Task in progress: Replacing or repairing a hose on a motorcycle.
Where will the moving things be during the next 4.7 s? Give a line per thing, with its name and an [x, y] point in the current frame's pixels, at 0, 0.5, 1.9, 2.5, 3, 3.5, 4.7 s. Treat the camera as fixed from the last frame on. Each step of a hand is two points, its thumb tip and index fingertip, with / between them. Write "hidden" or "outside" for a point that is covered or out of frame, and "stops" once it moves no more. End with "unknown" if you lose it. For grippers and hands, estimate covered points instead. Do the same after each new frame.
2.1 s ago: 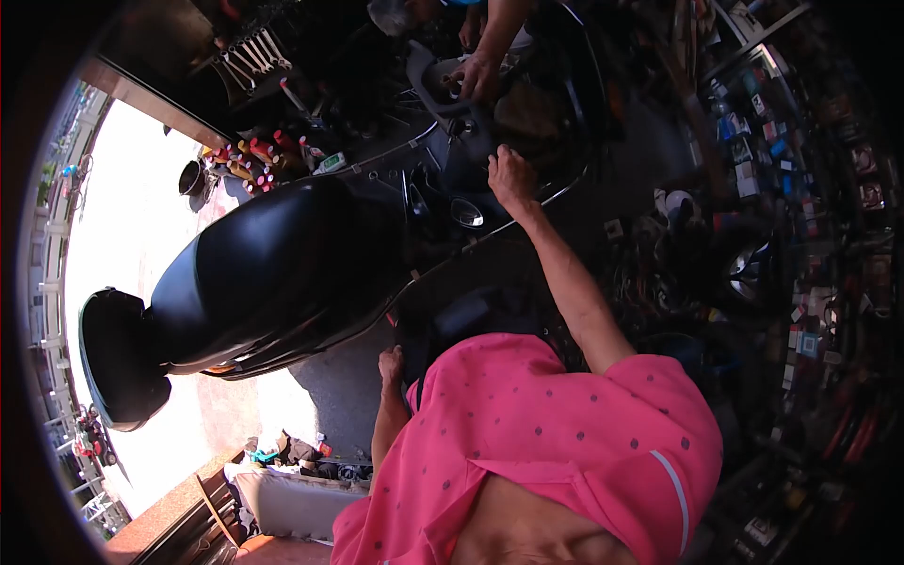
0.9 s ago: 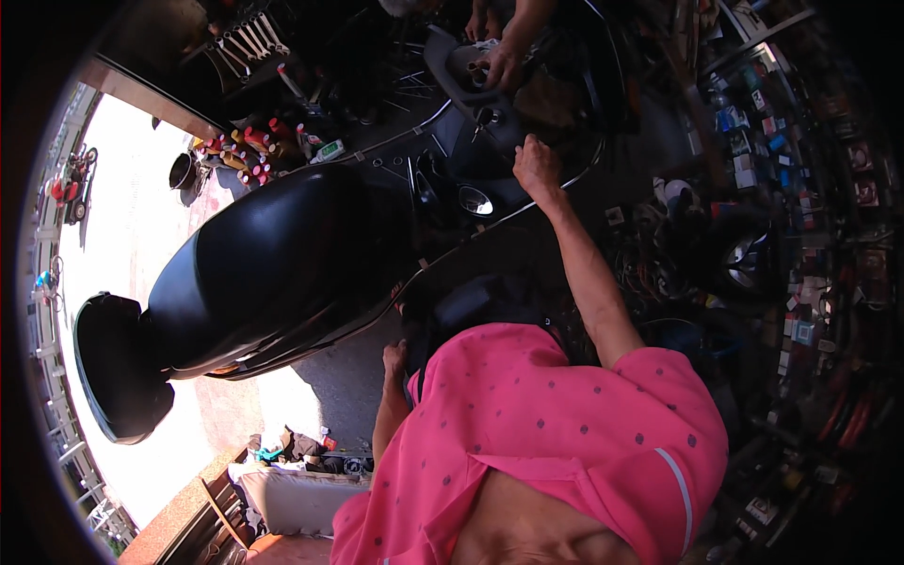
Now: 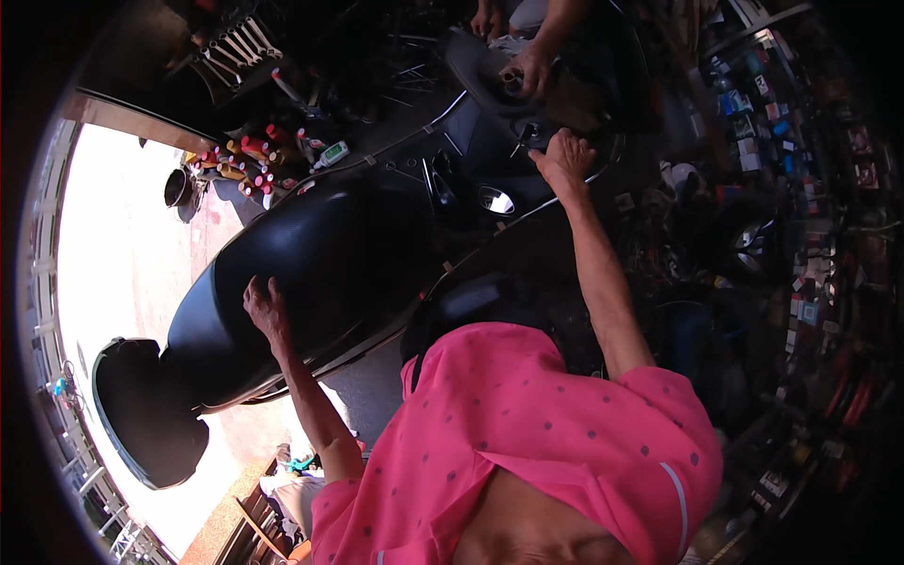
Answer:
left hand: [275, 278]/[256, 276] [291, 232]/[265, 229] unknown

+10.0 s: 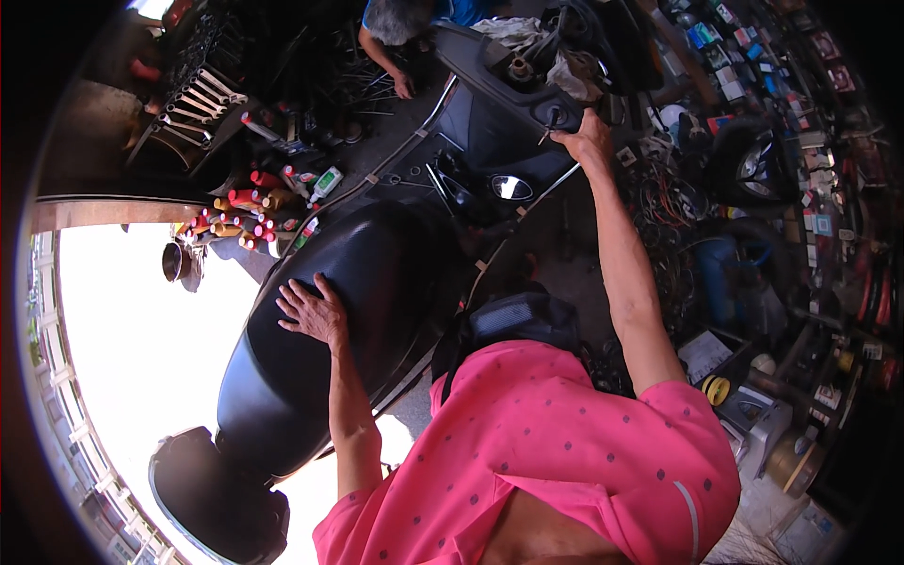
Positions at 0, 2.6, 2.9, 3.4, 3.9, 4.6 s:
right hand: [554, 133]/[582, 117] [554, 133]/[583, 113] [554, 133]/[583, 113] [554, 133]/[583, 114] [549, 132]/[583, 110] [587, 171]/[602, 155]

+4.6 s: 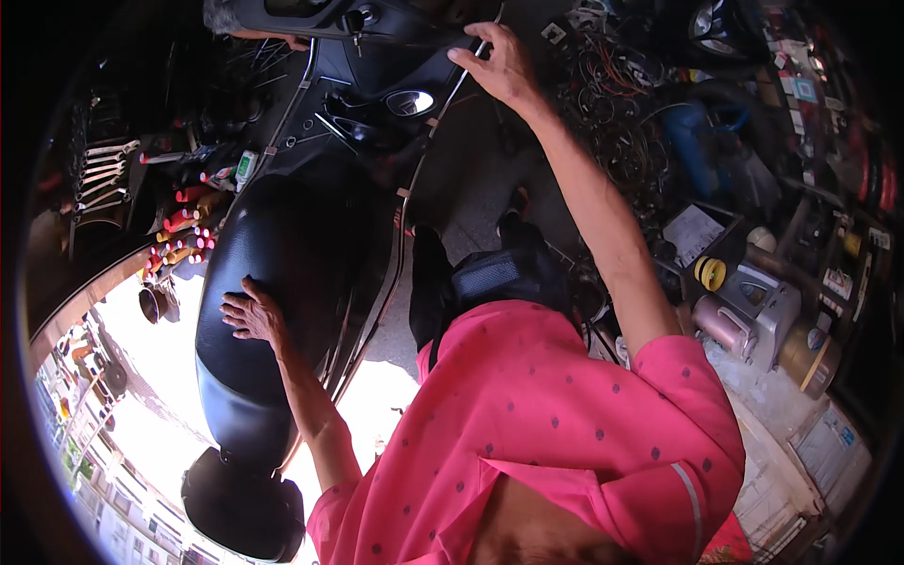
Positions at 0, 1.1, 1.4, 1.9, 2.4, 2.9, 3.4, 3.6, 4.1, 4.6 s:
metal combination wrench: hidden [459, 101] [459, 101] [459, 101] [459, 101] [462, 106] [503, 117] [519, 122] [507, 124] [466, 102]
cordless impact wrench with long socket: hidden [501, 137] [500, 135] [512, 151] [522, 170] stops
left hand: [246, 279]/[222, 297] [439, 128]/[434, 113] [437, 113]/[434, 99] [433, 113]/[433, 97] [439, 192]/[438, 187] [397, 194]/[394, 210] stops
right hand: [450, 60]/[470, 34] [498, 152]/[510, 136] [495, 151]/[513, 130] [513, 165]/[524, 146] [501, 125]/[505, 116] [462, 107]/[460, 102] [506, 127]/[507, 123] [523, 132]/[524, 131] [509, 134]/[510, 134] [464, 113]/[464, 113]

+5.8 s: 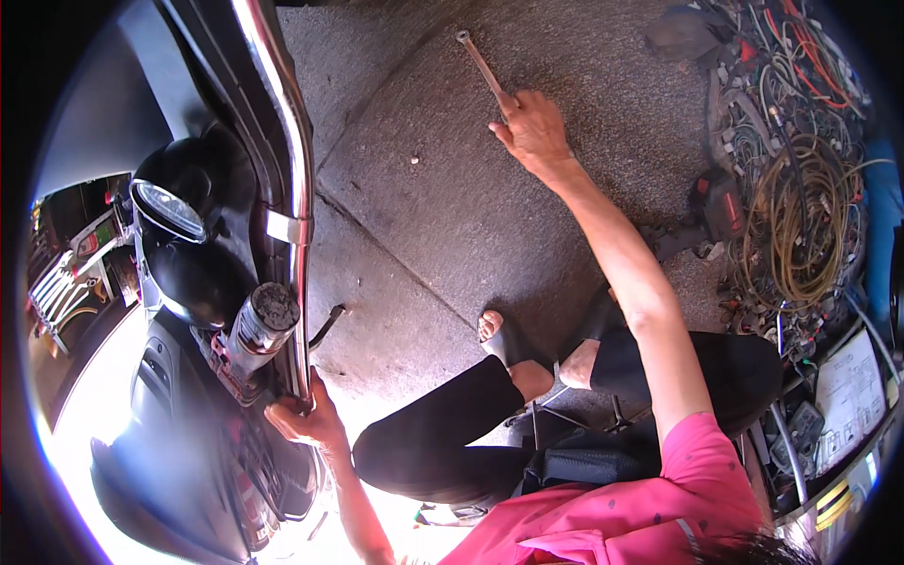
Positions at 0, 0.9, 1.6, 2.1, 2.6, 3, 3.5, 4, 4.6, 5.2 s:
metal combination wrench: [492, 81] [466, 75] hidden hidden hidden hidden hidden hidden hidden hidden
left hand: [308, 368]/[301, 410] [330, 364]/[308, 379] [195, 518]/[182, 531] [167, 526]/[155, 526] [184, 512]/[155, 529] [198, 512]/[156, 530] [195, 507]/[153, 528] [182, 523]/[160, 540] [171, 525]/[156, 538] [150, 518]/[144, 524]
right hand: [500, 121]/[506, 98] [458, 151]/[444, 136] unknown

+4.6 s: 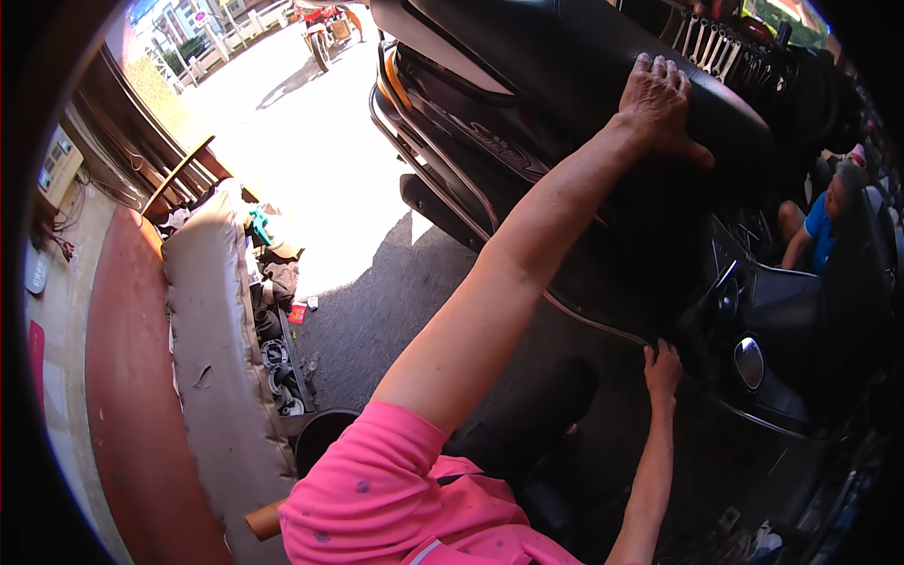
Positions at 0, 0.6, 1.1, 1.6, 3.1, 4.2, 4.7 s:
left hand: [706, 163]/[682, 69] [722, 151]/[683, 65] [721, 149]/[680, 68] [723, 146]/[683, 68] [723, 145]/[686, 72] [723, 133]/[689, 73] [737, 130]/[695, 71]

